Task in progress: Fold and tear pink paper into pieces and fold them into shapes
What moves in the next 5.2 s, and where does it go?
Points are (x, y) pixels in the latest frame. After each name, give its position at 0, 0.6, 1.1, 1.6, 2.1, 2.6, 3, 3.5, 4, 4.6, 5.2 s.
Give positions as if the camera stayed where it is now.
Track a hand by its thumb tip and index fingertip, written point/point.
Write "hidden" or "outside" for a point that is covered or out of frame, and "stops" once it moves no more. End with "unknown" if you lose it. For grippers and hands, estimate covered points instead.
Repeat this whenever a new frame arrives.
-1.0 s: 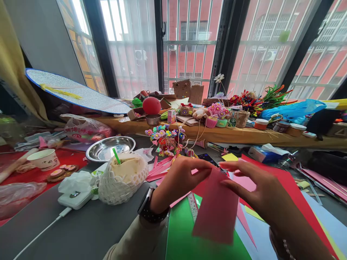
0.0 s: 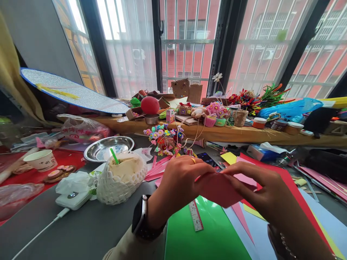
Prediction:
pink paper sheet: (220, 189) (215, 186) (210, 176) (219, 177) (221, 179) (224, 179) (227, 180) (233, 194) (239, 202) (239, 205) (230, 193)
left hand: (210, 175)/(214, 175) (212, 173)/(213, 174) (200, 164)/(201, 165) (208, 171)/(210, 172) (210, 171)/(213, 174) (210, 172)/(217, 171) (217, 176)/(219, 174) (225, 193)/(224, 195) (230, 200)/(229, 204) (229, 199)/(227, 203) (218, 187)/(219, 189)
right hand: (229, 176)/(223, 178) (224, 175)/(220, 177) (239, 167)/(235, 166) (227, 175)/(221, 172) (227, 176)/(221, 172) (232, 175)/(227, 172) (230, 182)/(227, 172) (226, 192)/(218, 183) (234, 195)/(224, 191) (230, 197)/(224, 191) (233, 178)/(228, 163)

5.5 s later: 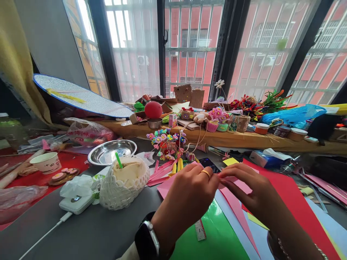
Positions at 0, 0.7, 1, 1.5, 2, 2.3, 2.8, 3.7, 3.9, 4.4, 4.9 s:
pink paper sheet: (221, 184) (221, 191) (220, 181) (215, 177) (224, 170) (229, 170) (218, 163) (215, 172) (219, 167) (217, 158) (220, 166)
left hand: (212, 182)/(214, 184) (208, 181)/(208, 184) (204, 176)/(205, 179) (197, 168)/(202, 162) (220, 182)/(226, 174) (222, 184)/(228, 177) (195, 161)/(200, 157) (203, 168)/(207, 170) (201, 162)/(204, 161) (195, 157)/(193, 139) (236, 191)/(206, 143)
right hand: (224, 181)/(221, 179) (230, 181)/(225, 181) (239, 177)/(235, 174) (233, 175)/(228, 173) (240, 180)/(233, 175) (243, 179)/(239, 169) (248, 170)/(242, 166) (241, 170)/(238, 169) (246, 161)/(243, 158) (234, 167)/(231, 170) (227, 171)/(237, 182)

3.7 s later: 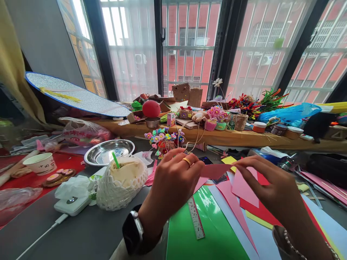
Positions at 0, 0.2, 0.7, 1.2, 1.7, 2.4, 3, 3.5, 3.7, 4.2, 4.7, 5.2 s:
pink paper sheet: (213, 171) (217, 167) (215, 157) (218, 165) (223, 165) (225, 180) (229, 196) (230, 195) (230, 197) (228, 195) (226, 194) (227, 198)
left hand: (201, 168)/(205, 169) (199, 161)/(203, 161) (193, 156)/(192, 139) (234, 190)/(205, 143) (226, 174)/(199, 141) (217, 167)/(214, 162) (221, 171)/(214, 167) (221, 169)/(215, 161) (221, 168)/(216, 163) (220, 169)/(218, 166) (219, 168)/(213, 164) (218, 166)/(213, 164)
right hand: (239, 170)/(236, 169) (244, 160)/(241, 157) (232, 167)/(229, 170) (226, 170)/(235, 181) (233, 168)/(241, 180) (228, 170)/(227, 159) (228, 177)/(229, 186) (227, 179)/(226, 183) (227, 180)/(227, 185) (226, 176)/(226, 184) (225, 174)/(226, 184) (225, 174)/(224, 181)

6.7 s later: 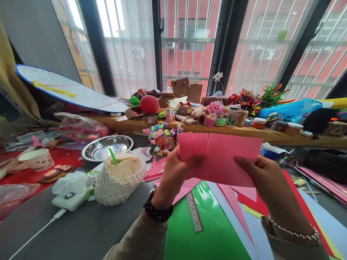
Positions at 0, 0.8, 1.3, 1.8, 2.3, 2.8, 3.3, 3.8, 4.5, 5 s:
pink paper sheet: (221, 158) (222, 159) (222, 157) (222, 157) (223, 157) (226, 156) (228, 155) (228, 155) (232, 153) (230, 151)
left hand: (206, 156)/(202, 149) (206, 155)/(199, 146) (206, 155)/(199, 144) (208, 154)/(198, 142) (208, 154)/(199, 142) (208, 155)/(196, 141) (209, 156)/(196, 144) (210, 161)/(198, 145) (211, 162)/(199, 146) (210, 164)/(200, 142)

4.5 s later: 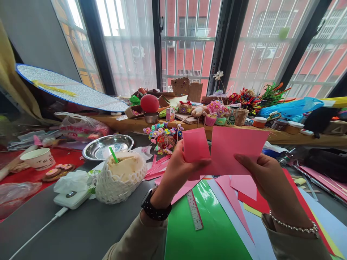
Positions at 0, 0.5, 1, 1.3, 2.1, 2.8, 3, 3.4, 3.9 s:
pink paper sheet: (232, 152) (230, 150) (238, 150) (240, 146) (229, 147) (226, 164) (223, 162) (210, 152) (205, 151)
curled pink paper piece: hidden hidden hidden (194, 143) (196, 165) (195, 175) stops
left hand: (211, 161)/(199, 144) (210, 162)/(200, 141) (212, 162)/(201, 142) (207, 159)/(196, 142) (198, 172)/(191, 160) (206, 164)/(204, 169) (203, 154)/(203, 162) (208, 154)/(210, 161) (200, 149)/(201, 155)
right hand: (237, 157)/(233, 154) (237, 159)/(234, 153) (238, 157)/(235, 155) (240, 154)/(239, 154) (234, 155)/(230, 154) (232, 162)/(228, 160) (231, 160)/(226, 147) (226, 163)/(213, 146) (213, 171)/(209, 148)

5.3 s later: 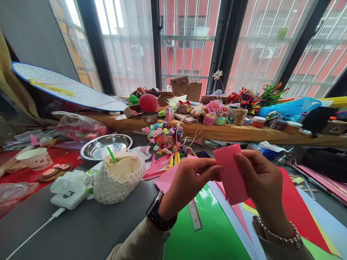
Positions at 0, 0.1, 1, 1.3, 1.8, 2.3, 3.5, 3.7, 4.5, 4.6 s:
pink paper sheet: (232, 174) (233, 174) (226, 174) (225, 174) (228, 183) (229, 184) (223, 168) (224, 170) (221, 178) (220, 180)
left hand: (223, 169)/(229, 165) (223, 169)/(229, 165) (215, 163)/(216, 165) (215, 164)/(216, 166) (218, 170)/(219, 174) (220, 172)/(218, 174) (218, 173)/(222, 167) (218, 173)/(221, 167) (215, 174)/(221, 170) (212, 170)/(217, 167)
right hand: (236, 157)/(233, 158) (236, 157)/(233, 159) (228, 162)/(225, 167) (227, 164)/(228, 170) (229, 160)/(227, 163) (228, 161)/(233, 168) (227, 169)/(223, 167) (228, 170)/(225, 171) (224, 171)/(221, 172) (224, 172)/(222, 172)

